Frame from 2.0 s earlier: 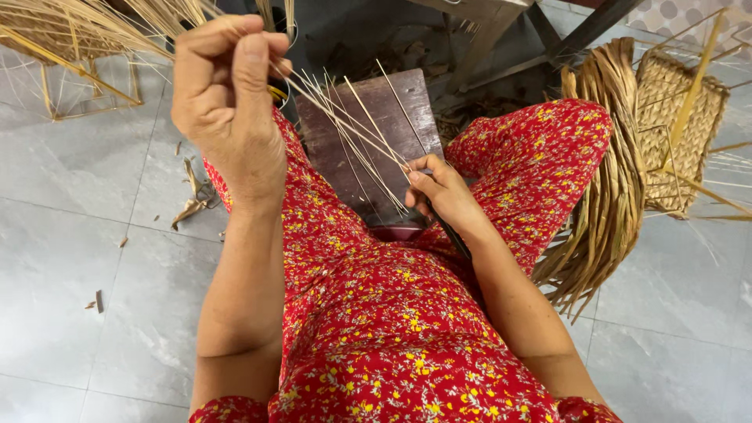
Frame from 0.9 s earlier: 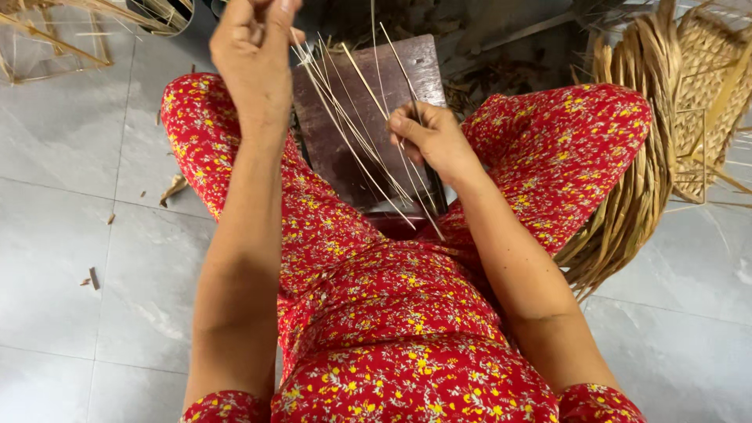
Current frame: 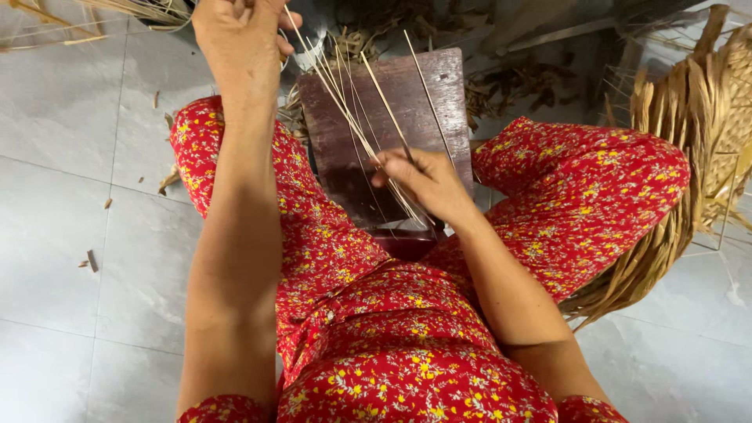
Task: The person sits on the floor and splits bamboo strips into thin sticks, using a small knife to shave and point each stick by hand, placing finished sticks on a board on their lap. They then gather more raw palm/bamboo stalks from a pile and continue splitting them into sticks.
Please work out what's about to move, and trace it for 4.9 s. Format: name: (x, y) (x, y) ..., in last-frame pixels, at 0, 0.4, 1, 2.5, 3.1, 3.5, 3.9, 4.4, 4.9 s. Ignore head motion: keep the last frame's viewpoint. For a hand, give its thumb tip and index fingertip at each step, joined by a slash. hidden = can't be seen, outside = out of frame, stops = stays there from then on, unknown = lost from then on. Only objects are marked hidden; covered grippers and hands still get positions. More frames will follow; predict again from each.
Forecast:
small black-handled knife: (421, 188) (441, 184) (431, 214) (430, 209) (451, 172) (451, 215) (460, 235) (475, 254) (501, 235)
thin split bamboo strip: (347, 115) (337, 68) (341, 97) hidden hidden hidden hidden hidden hidden
thick pale bamboo stick: (391, 115) (391, 115) (391, 115) (398, 132) (420, 112) (397, 117) (417, 240) (336, 191) (342, 169)
left hand: outside outside (299, 9)/outside (361, 98)/(364, 72) (386, 82)/(393, 57) (389, 72)/(393, 33) (421, 203)/(421, 174) (286, 215)/(263, 186) (242, 163)/(230, 138)
right hand: (391, 165)/(380, 163) (415, 154)/(407, 161) (404, 192)/(407, 183) (411, 158)/(421, 154) (422, 150)/(419, 147) (422, 194)/(415, 188) (468, 202)/(437, 185) (435, 252)/(436, 236) (464, 231)/(462, 229)

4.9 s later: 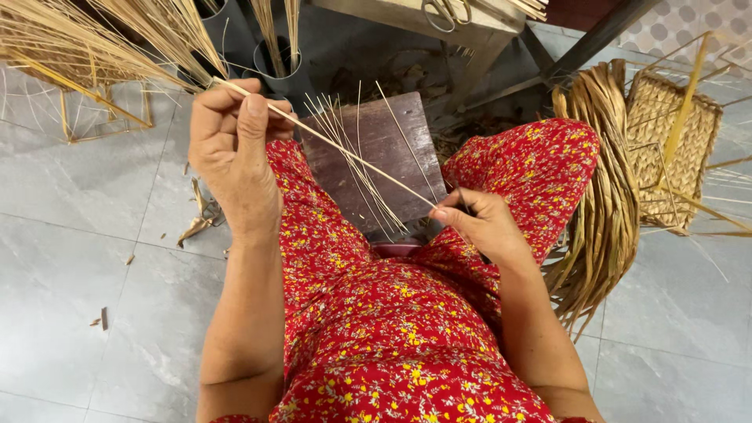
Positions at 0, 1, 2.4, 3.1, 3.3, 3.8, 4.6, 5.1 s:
small black-handled knife: (470, 214) (459, 185) (434, 195) (434, 231) (438, 217) (461, 182) (439, 233) (427, 270)
thick pale bamboo stick: (327, 140) (314, 133) (348, 149) stops
long slender bamboo stick: (408, 143) (408, 143) (386, 110) (252, 145) (258, 166) (306, 196) (301, 211) (300, 222)
left hand: (255, 99)/(249, 88) (230, 100)/(224, 98) (343, 74)/(343, 63) (239, 122)/(216, 88) (312, 149)/(302, 140) (378, 192)/(383, 183) (382, 218)/(386, 207) (378, 228)/(379, 213)
right hand: (438, 214)/(437, 216) (430, 186)/(430, 184) (408, 171)/(406, 166) (423, 195)/(415, 184) (430, 186)/(421, 171) (464, 173)/(454, 143) (452, 232)/(438, 183) (439, 260)/(411, 213)

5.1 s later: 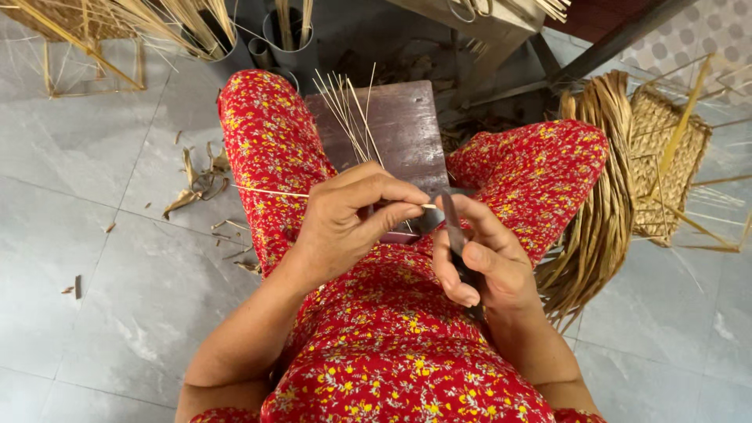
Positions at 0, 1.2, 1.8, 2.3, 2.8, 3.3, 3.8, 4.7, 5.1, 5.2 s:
small black-handled knife: (461, 256) (456, 261) (450, 256) (444, 250) (443, 233) (448, 234) (448, 231) (445, 222) (451, 216) (451, 220)
long slender bamboo stick: (333, 197) (318, 191) (310, 188) (311, 188) (324, 199) (328, 192) (343, 201) (328, 198) (347, 198) (356, 187)
left hand: (417, 210)/(421, 195) (420, 230)/(420, 215) (411, 218)/(417, 207) (409, 211)/(409, 204) (411, 199)/(413, 190) (414, 199)/(413, 192) (417, 201)/(418, 193) (421, 199)/(417, 195) (415, 198)/(419, 187) (415, 199)/(421, 187)
right hand: (475, 247)/(447, 198) (469, 256)/(443, 225) (460, 248)/(442, 221) (453, 239)/(438, 215) (452, 216)/(435, 188) (454, 216)/(433, 188) (458, 214)/(439, 187) (452, 202)/(443, 189) (465, 201)/(451, 190) (466, 204)/(451, 190)

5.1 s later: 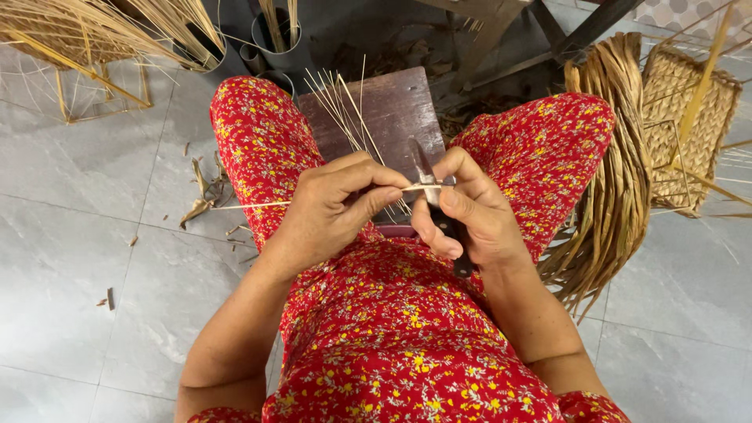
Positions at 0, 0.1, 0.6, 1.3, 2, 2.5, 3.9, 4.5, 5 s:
small black-handled knife: (438, 209) (438, 213) (443, 231) (426, 211) (444, 209) (420, 223) (417, 221) (416, 223) (425, 218)
long slender bamboo stick: (329, 199) (337, 187) (302, 153) (319, 191) (334, 208) (343, 210) (326, 226) (340, 226) (346, 226)
left hand: (399, 194)/(401, 182) (399, 194)/(403, 182) (382, 191)/(392, 179) (372, 164)/(370, 156) (369, 178)/(376, 162) (385, 187)/(384, 167) (393, 185)/(392, 171) (394, 188)/(385, 171) (393, 190)/(392, 178)
right hand: (450, 192)/(437, 182) (451, 195)/(437, 182) (439, 209)/(427, 182) (430, 176)/(420, 156) (456, 192)/(435, 141) (433, 204)/(413, 166) (428, 202)/(411, 165) (429, 203)/(412, 163) (437, 200)/(417, 162)

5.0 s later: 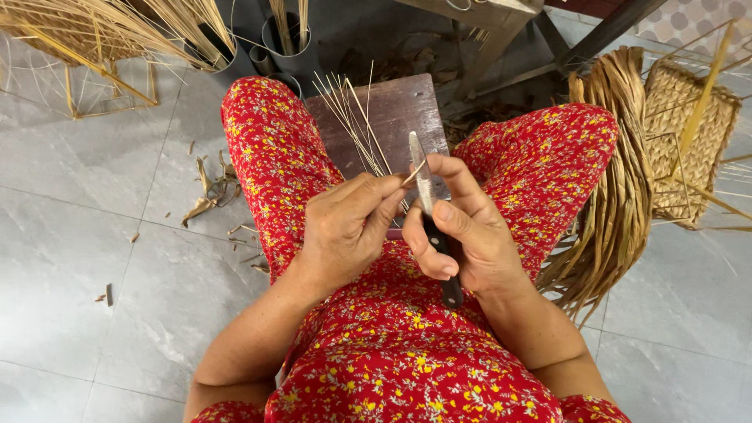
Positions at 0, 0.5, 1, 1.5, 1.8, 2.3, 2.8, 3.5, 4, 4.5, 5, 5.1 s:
small black-handled knife: (431, 221) (423, 222) (426, 218) (419, 220) (417, 221) (419, 213) (417, 216) (454, 246) (435, 225) (429, 216) (428, 212) (427, 210)
long slender bamboo stick: (353, 226) (355, 223) (358, 220) (368, 225) (369, 226) (374, 216) (365, 219) (483, 133) (473, 118) (466, 113) (456, 110) (452, 105)
left hand: (400, 192)/(400, 180) (401, 185)/(401, 168) (398, 190)/(398, 174) (402, 190)/(401, 178) (402, 190)/(400, 177) (400, 186)/(398, 173) (398, 190)/(397, 178) (398, 240)/(405, 234) (401, 233)/(409, 229) (404, 216)/(414, 208) (402, 219)/(404, 217) (402, 219)/(403, 218)
right hand: (444, 203)/(424, 165) (437, 205)/(418, 167) (437, 202)/(421, 165) (430, 207)/(408, 172) (428, 207)/(405, 175) (427, 196)/(413, 173) (428, 201)/(411, 176) (448, 244)/(452, 230) (433, 241)/(436, 185) (422, 221)/(418, 193) (420, 214)/(416, 196) (422, 211)/(417, 193)

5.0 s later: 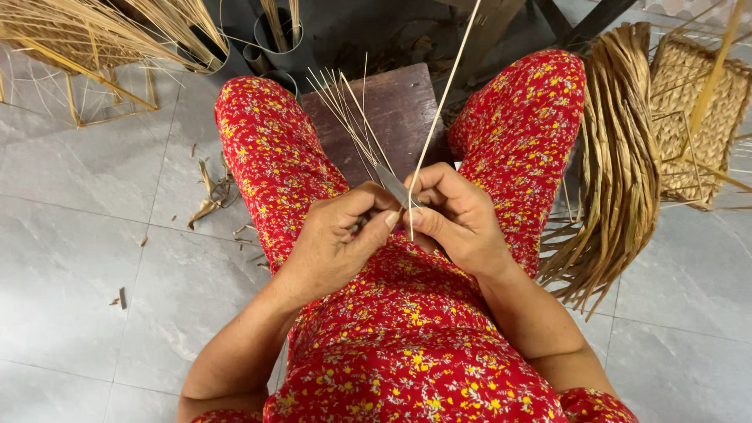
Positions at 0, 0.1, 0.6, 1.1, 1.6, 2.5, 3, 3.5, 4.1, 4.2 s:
small black-handled knife: (421, 209) (419, 207) (417, 204) (423, 201) (439, 178) (444, 169) (458, 163) (425, 180) (542, 131) (500, 169)
long slender bamboo stick: (443, 103) (440, 99) (464, 104) (468, 100) (491, 103) (465, 112) (466, 122) (416, 157) (391, 147) (400, 144)
left hand: (394, 218)/(396, 215) (394, 218)/(395, 217) (390, 214)/(385, 206) (390, 214)/(388, 211) (401, 228)/(391, 186) (376, 224)/(370, 226) (370, 229)/(374, 216) (380, 205)/(387, 203) (350, 213)/(366, 212) (360, 205)/(376, 205)
right hand: (412, 212)/(408, 193) (414, 209)/(408, 191) (406, 211)/(407, 183) (414, 202)/(414, 180) (432, 178)/(436, 163) (435, 163)/(433, 152) (446, 153)/(448, 143) (424, 164)/(423, 155) (551, 97)/(537, 86) (499, 123)/(485, 111)

